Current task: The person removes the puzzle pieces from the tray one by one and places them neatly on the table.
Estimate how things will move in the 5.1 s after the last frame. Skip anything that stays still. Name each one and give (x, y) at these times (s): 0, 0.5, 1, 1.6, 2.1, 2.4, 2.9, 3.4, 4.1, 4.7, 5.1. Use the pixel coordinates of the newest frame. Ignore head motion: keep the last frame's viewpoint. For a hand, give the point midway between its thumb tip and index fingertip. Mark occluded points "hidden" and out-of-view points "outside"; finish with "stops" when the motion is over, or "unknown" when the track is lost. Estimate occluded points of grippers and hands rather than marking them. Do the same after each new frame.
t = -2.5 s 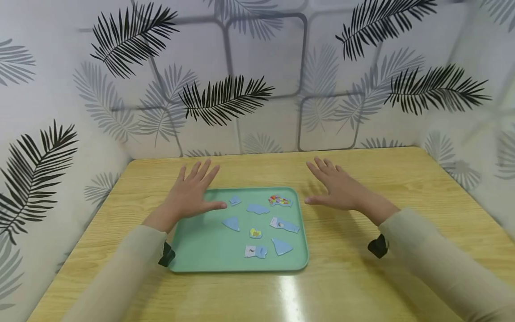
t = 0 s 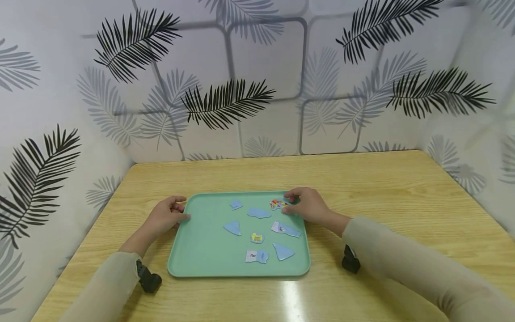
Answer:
colorful printed puzzle piece: (280, 205) (280, 204) (280, 204) (285, 196) (298, 185) (305, 179) (314, 171) (316, 168) stops
right hand: (283, 201) (283, 202) (282, 201) (287, 195) (298, 184) (305, 177) (313, 169) stops

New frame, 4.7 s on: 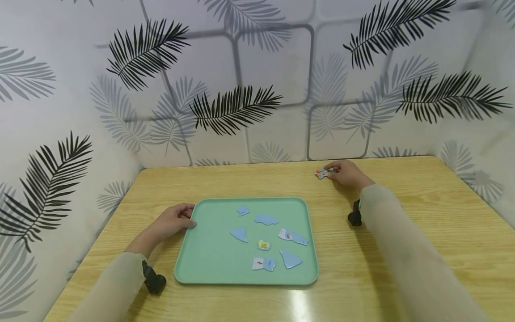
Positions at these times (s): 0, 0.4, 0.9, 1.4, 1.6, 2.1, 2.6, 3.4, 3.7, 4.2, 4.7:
right hand: (322, 171) (322, 171) (322, 171) (323, 168) (323, 168) (313, 173) (296, 184) (271, 206) (268, 210) (265, 214) (263, 214)

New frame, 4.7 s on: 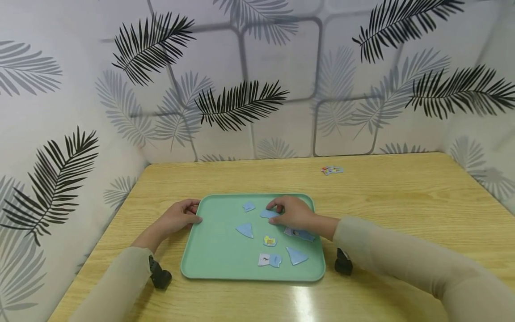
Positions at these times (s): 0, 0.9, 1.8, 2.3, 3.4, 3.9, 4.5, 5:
elongated light blue puzzle piece: (270, 214) (271, 215) (288, 202) (309, 192) (334, 177) stops
right hand: (269, 211) (270, 211) (285, 200) (303, 190) (328, 176) stops

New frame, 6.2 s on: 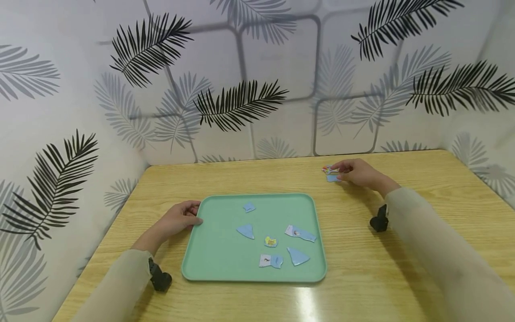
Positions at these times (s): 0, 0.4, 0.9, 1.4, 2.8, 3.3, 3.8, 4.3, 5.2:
right hand: (329, 171) (321, 172) (302, 179) (277, 192) (251, 203) (250, 204) (250, 205) (250, 206) (259, 203)

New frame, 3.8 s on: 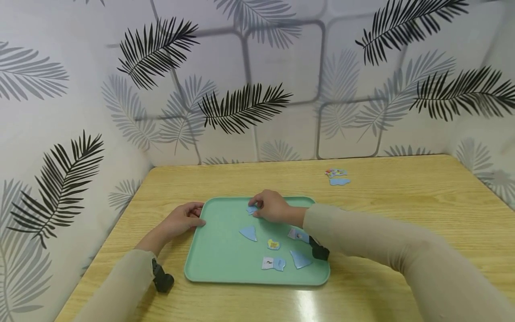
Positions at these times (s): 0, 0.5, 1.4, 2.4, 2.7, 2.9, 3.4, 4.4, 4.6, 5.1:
small light blue puzzle piece: (253, 210) (252, 211) (261, 208) (298, 193) (311, 191) (319, 190) (337, 189) (343, 189) stops
right hand: (253, 207) (253, 208) (262, 205) (296, 192) (307, 189) (315, 188) (331, 187) (337, 187) stops

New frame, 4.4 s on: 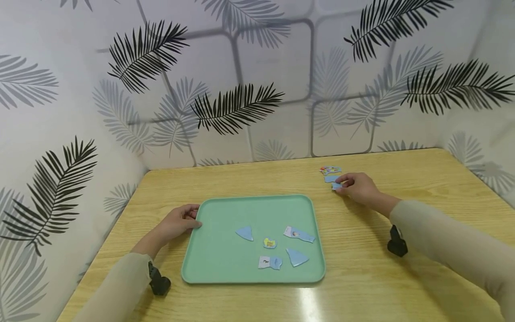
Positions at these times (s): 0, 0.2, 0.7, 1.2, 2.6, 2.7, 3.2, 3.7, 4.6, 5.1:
right hand: (331, 185) (331, 185) (331, 186) (331, 186) (332, 181) (332, 179) (323, 184) (308, 205) (299, 225) (296, 228)

